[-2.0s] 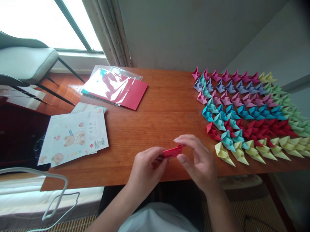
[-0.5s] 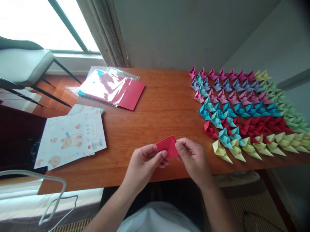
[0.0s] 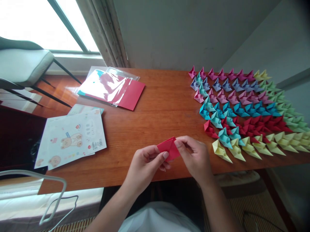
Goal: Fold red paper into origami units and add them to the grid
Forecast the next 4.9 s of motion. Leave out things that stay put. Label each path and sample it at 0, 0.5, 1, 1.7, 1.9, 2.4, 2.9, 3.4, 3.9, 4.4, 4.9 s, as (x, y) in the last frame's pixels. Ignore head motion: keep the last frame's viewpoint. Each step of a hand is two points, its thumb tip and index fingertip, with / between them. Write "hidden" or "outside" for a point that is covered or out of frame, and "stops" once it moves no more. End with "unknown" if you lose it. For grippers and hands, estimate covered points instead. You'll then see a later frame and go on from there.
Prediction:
red folded origami paper: (169, 148) (166, 149) (163, 143) (164, 142) (164, 143) (164, 144) (163, 144) (163, 143) (163, 142) stops
left hand: (171, 153)/(169, 157) (160, 148)/(162, 149) (161, 146)/(164, 146) (164, 150)/(167, 142) (165, 150)/(167, 140) (164, 151)/(167, 139) (157, 146)/(163, 144) (159, 147)/(163, 147) (157, 150)/(161, 147) (154, 148)/(158, 146) (154, 146)/(156, 145)
right hand: (175, 143)/(174, 149) (168, 141)/(167, 146) (165, 137)/(165, 139) (169, 146)/(163, 139) (169, 148)/(165, 138) (169, 150)/(166, 140) (167, 152)/(166, 142) (170, 149)/(166, 143) (167, 150)/(162, 150) (167, 150)/(160, 147) (167, 149)/(160, 147)

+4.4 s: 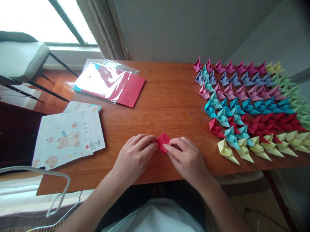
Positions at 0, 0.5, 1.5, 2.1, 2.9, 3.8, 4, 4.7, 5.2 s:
red folded origami paper: (163, 142) (163, 141) (165, 142) (165, 143) (164, 143) (164, 138) (165, 140) (152, 140) (163, 140)
left hand: (155, 148)/(159, 145) (155, 146)/(157, 145) (160, 144)/(163, 145) (161, 140)/(161, 142) (159, 137)/(163, 137) (162, 153)/(165, 144) (168, 160)/(166, 145) (157, 158)/(153, 143) (166, 165)/(162, 142)
right hand: (169, 150)/(162, 147) (169, 149)/(162, 147) (173, 147)/(169, 144) (172, 141)/(173, 145) (168, 138)/(173, 142) (174, 151)/(166, 141) (180, 151)/(170, 140) (182, 152)/(172, 141) (171, 153)/(162, 139)

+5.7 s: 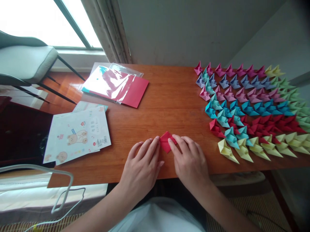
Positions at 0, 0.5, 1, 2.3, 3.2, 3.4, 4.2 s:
red folded origami paper: (166, 141) (166, 142) (167, 141) (167, 144) (165, 147) (165, 146) (164, 144)
left hand: (160, 159)/(161, 144) (158, 151)/(159, 140) (163, 141)/(166, 135) (159, 144)/(166, 144) (161, 155)/(163, 151) (158, 153)/(162, 151) (159, 144)/(158, 146)
right hand: (175, 151)/(168, 139) (174, 149)/(168, 140) (174, 142)/(172, 141) (177, 145)/(170, 144) (175, 152)/(169, 151) (174, 151)/(170, 152) (171, 143)/(172, 146)

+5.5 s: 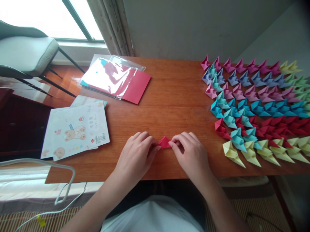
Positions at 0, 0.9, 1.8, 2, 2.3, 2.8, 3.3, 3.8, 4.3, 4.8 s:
left hand: (158, 145)/(156, 148) (157, 144)/(152, 149) (160, 141)/(160, 144) (160, 141)/(160, 144) (161, 142)/(160, 144) (161, 141)/(160, 142) (160, 141)/(160, 142) (161, 141)/(162, 140) stops
right hand: (171, 142)/(173, 146) (171, 142)/(173, 146) (171, 140)/(169, 142) (170, 141)/(168, 141) (170, 141)/(169, 142) (168, 142)/(170, 144) (169, 142)/(170, 146) (170, 141)/(170, 143) (169, 143)/(168, 142) (178, 142)/(174, 141)

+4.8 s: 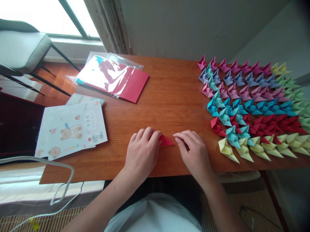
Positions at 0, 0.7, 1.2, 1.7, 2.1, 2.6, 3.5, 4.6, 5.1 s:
red folded origami paper: (165, 141) (164, 141) (162, 141) (162, 141) (162, 141) (162, 141) (170, 149) (171, 141) (175, 149)
left hand: (159, 140)/(160, 137) (158, 149)/(162, 141) (168, 166)/(165, 148) (157, 166)/(158, 147) (157, 165)/(157, 147) (156, 165)/(157, 147) (170, 154)/(169, 157) (172, 143)/(172, 146) (178, 150)/(176, 152)
right hand: (176, 140)/(172, 139) (165, 139)/(170, 142) (166, 139)/(170, 142) (166, 139)/(169, 141) (165, 139)/(169, 141) (166, 140)/(169, 142) (176, 148)/(174, 147) (174, 147)/(172, 154) (179, 142)/(178, 145)

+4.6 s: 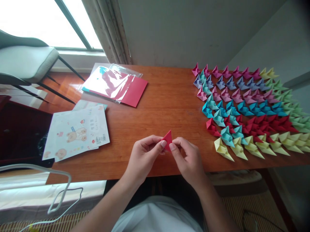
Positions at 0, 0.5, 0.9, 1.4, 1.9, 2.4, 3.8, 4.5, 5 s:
red folded origami paper: (168, 140) (172, 148) (174, 152) (167, 140) (167, 143) (167, 144) (173, 142) (167, 145) (166, 145)
left hand: (169, 142)/(169, 145) (174, 147)/(173, 150) (175, 150)/(174, 153) (168, 142)/(167, 140) (167, 142)/(166, 137) (166, 142)/(166, 137) (170, 148)/(175, 137) (165, 147)/(169, 139) (167, 144)/(167, 138)
right hand: (171, 146)/(169, 153) (176, 142)/(174, 144) (176, 138)/(176, 145) (170, 147)/(167, 149) (174, 143)/(169, 148) (170, 146)/(166, 146) (172, 146)/(171, 142) (173, 148)/(168, 143) (174, 149)/(166, 142)

